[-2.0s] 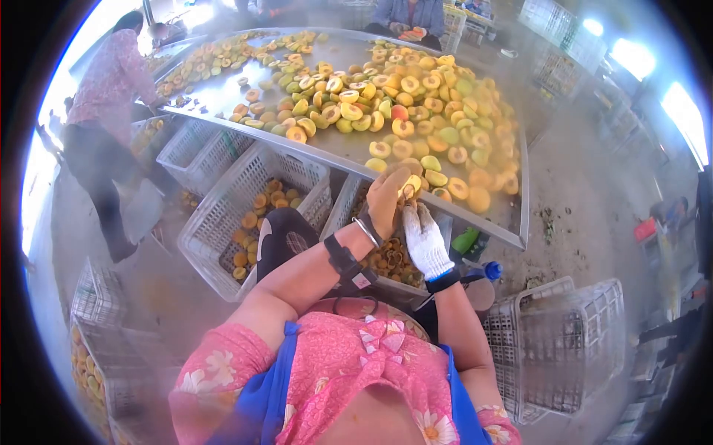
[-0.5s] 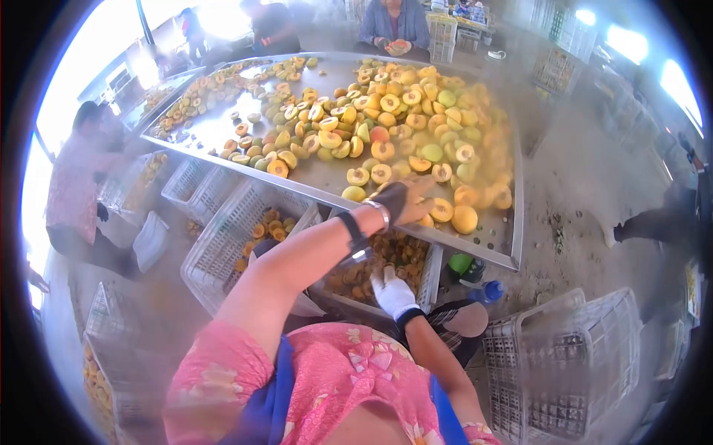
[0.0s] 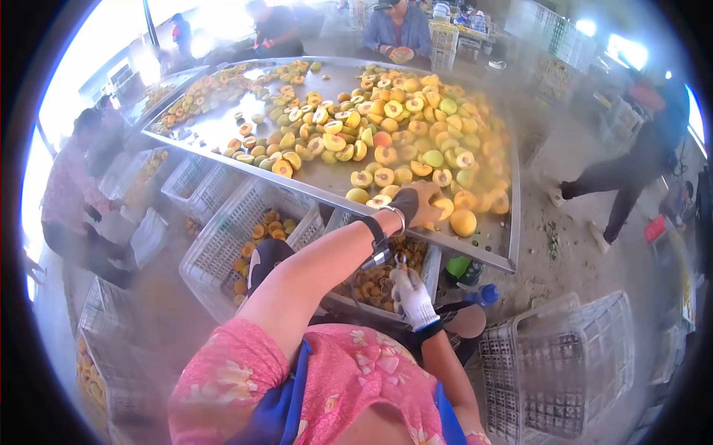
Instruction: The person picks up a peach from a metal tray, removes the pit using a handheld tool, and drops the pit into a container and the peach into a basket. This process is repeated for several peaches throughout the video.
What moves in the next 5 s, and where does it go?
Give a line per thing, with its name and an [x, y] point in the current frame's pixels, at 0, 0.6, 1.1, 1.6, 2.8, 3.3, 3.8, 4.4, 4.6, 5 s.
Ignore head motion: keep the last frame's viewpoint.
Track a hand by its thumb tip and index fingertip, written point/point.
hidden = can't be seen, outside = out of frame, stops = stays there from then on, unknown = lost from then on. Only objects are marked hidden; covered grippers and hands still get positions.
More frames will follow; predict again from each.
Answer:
metal pitting tool: [401, 265] [393, 235] [373, 247] [360, 254] [406, 263] [387, 232] [365, 237] [362, 248] [354, 248] [349, 253]
yellow peach half: [442, 208] [381, 216] [370, 229] [361, 234] hidden hidden hidden hidden hidden hidden
yellow peach half: [463, 222] [463, 222] [463, 222] [463, 222] [453, 204] [377, 212] [364, 217] [364, 220] [358, 233] [353, 244]
left hand: [438, 208]/[435, 194] [370, 195]/[393, 194] [363, 204]/[380, 216] [352, 201]/[373, 222] [451, 202]/[456, 193] [381, 222]/[380, 189] [346, 200]/[361, 198] [353, 206]/[365, 208] [351, 209]/[366, 215] [351, 212]/[365, 225]
right hand: [397, 271]/[393, 277] [387, 242]/[390, 236] [366, 252]/[370, 249] [369, 257]/[356, 270] [407, 268]/[398, 278] [383, 239]/[389, 234] [355, 243]/[362, 237] [350, 244]/[350, 242] [349, 251]/[347, 255] [353, 263]/[344, 270]

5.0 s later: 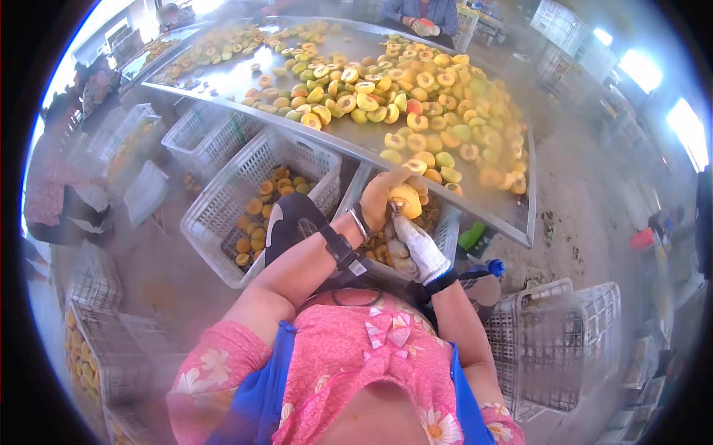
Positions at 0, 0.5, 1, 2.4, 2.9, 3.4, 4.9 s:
metal pitting tool: [396, 211] [392, 208] [376, 215] [415, 183] [406, 194] [404, 203] [403, 225]
yellow peach half: [405, 201] [401, 191] [375, 180] hidden hidden hidden hidden
yellow peach half: [414, 167] [414, 167] [414, 167] [402, 160] [402, 181] [405, 185] [293, 162]
left hand: [407, 169]/[419, 184] [389, 163]/[400, 169] [350, 159]/[365, 159] [393, 140]/[399, 141] [398, 162]/[409, 164] [397, 155]/[413, 179] [353, 135]/[351, 124]
right hand: [400, 221]/[388, 227] [396, 218]/[383, 221] [382, 222]/[374, 228] [409, 195]/[413, 188] [398, 206]/[406, 196] [397, 213]/[394, 211] [405, 226]/[396, 239]

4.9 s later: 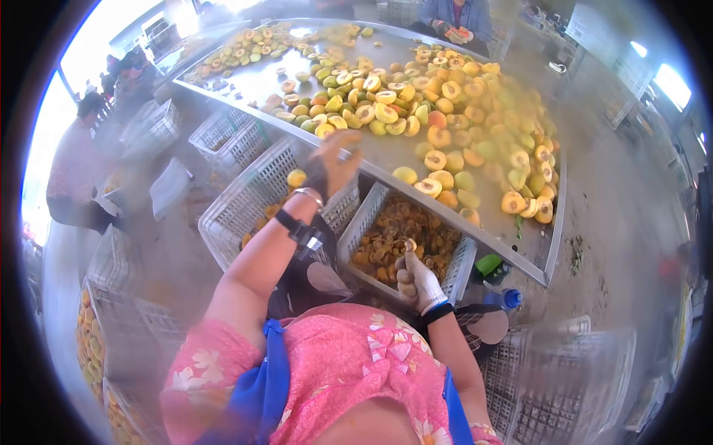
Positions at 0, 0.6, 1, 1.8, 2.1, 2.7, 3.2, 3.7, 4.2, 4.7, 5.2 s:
metal pitting tool: [409, 250] [408, 246] [412, 215] [399, 230] [401, 231] [406, 236] [384, 235] [367, 241] [408, 233] [406, 225] [423, 215]
yellow-green peach half: [405, 176] [411, 173] [400, 189] [394, 211] [395, 214] [401, 221] [387, 221] [377, 229] hidden hidden hidden
left hand: [359, 153]/[358, 140] [416, 175]/[417, 160] [406, 200]/[405, 171] [379, 183]/[403, 187] [389, 192]/[404, 192] [395, 195]/[414, 213] [380, 184]/[400, 209] [372, 188]/[395, 220] [339, 143]/[339, 135] [391, 120]/[380, 108] [420, 153]/[418, 141]
right hand: [411, 252]/[400, 264] [404, 256]/[410, 261] [403, 227]/[404, 230] [392, 242]/[403, 233] [392, 247]/[405, 234] [396, 248]/[405, 236] [380, 242]/[376, 242] [373, 244]/[361, 261] [416, 234]/[399, 245] [412, 229]/[397, 243] [424, 223]/[413, 232]

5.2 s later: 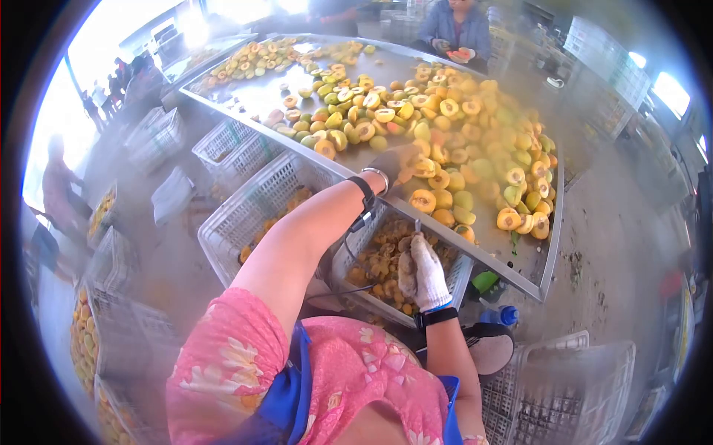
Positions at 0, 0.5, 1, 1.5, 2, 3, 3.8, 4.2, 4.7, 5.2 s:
metal pitting tool: [417, 231] [403, 227] [390, 222] [374, 225] hidden hidden [412, 250] [426, 241] [414, 241] [409, 241]
yellow peach half: hidden hidden [370, 189] [366, 216] [376, 216] [376, 243] hidden hidden hidden hidden
yellow peach half: hidden hidden hidden hidden hidden hidden [423, 200] [426, 193] [403, 225] [406, 229]
left hand: [416, 170]/[415, 158] [422, 159]/[415, 152] [380, 197]/[367, 174] [361, 202]/[371, 192] [359, 193]/[373, 199] [377, 215]/[387, 234] [409, 199]/[402, 180] [430, 195]/[430, 182] [394, 203]/[411, 207] [401, 211]/[414, 213]
right hand: [418, 238]/[406, 248] [421, 239]/[409, 247] [389, 240]/[390, 230] [370, 235]/[378, 231] [378, 256]/[386, 235] [372, 254]/[358, 266] [423, 251]/[403, 257] [429, 245]/[411, 253] [408, 248]/[413, 240] [404, 249]/[402, 244]

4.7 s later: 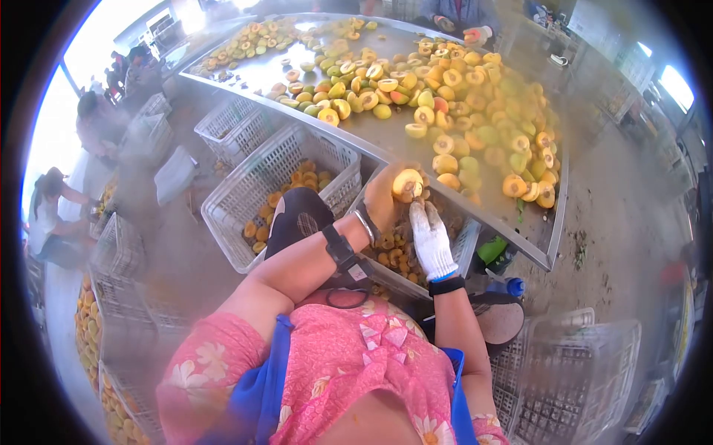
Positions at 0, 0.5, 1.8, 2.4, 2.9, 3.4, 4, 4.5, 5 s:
metal pitting tool: [420, 201] [414, 201] [418, 199] [413, 206] [400, 203] [386, 212] [409, 217] [416, 207] [420, 197]
yellow peach half: [408, 185] [412, 188] [415, 186] [416, 191] [401, 189] [395, 203] hidden hidden hidden
yellow-green peach half: [416, 130] [416, 130] [416, 130] [416, 130] [416, 130] [416, 130] [416, 130] [427, 132] [414, 160]
left hand: [399, 162]/[416, 167] [406, 170]/[419, 173] [410, 158]/[420, 168] [414, 165]/[419, 175] [405, 156]/[416, 174] [410, 175]/[408, 203] [344, 116]/[343, 109] [432, 135]/[421, 123] [400, 140]/[421, 143]
right hand: [414, 207]/[418, 202] [410, 209]/[407, 206] [414, 204]/[411, 202] [407, 209]/[400, 207] [401, 211]/[393, 210] [392, 214]/[379, 229] [411, 216]/[395, 228] [418, 210]/[404, 222] [419, 205]/[416, 207]

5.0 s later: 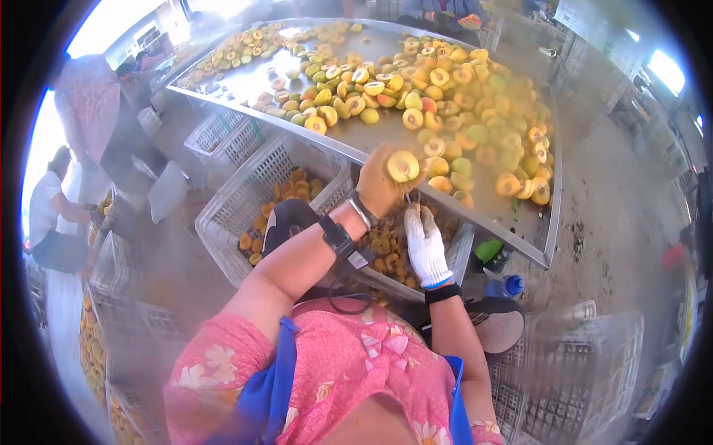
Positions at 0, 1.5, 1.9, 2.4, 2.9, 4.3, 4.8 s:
metal pitting tool: [411, 204] [388, 224] [406, 225] [420, 217] [421, 203] [385, 223] hidden
yellow-green peach half: [403, 167] [392, 208] hidden hidden hidden hidden hidden
yellow peach half: [436, 167] [436, 167] [436, 167] [435, 167] [412, 165] [386, 199] hidden
left hand: [387, 146]/[410, 148] [389, 170]/[402, 199] [350, 139]/[350, 128] [431, 175]/[440, 161] [404, 158]/[416, 149] [371, 161]/[392, 181] [302, 124]/[304, 119]
right hand: [411, 212]/[408, 214] [400, 224]/[383, 240] [420, 223]/[401, 235] [434, 217]/[411, 227] [421, 209]/[410, 217] [397, 222]/[381, 241] [389, 275]/[403, 272]

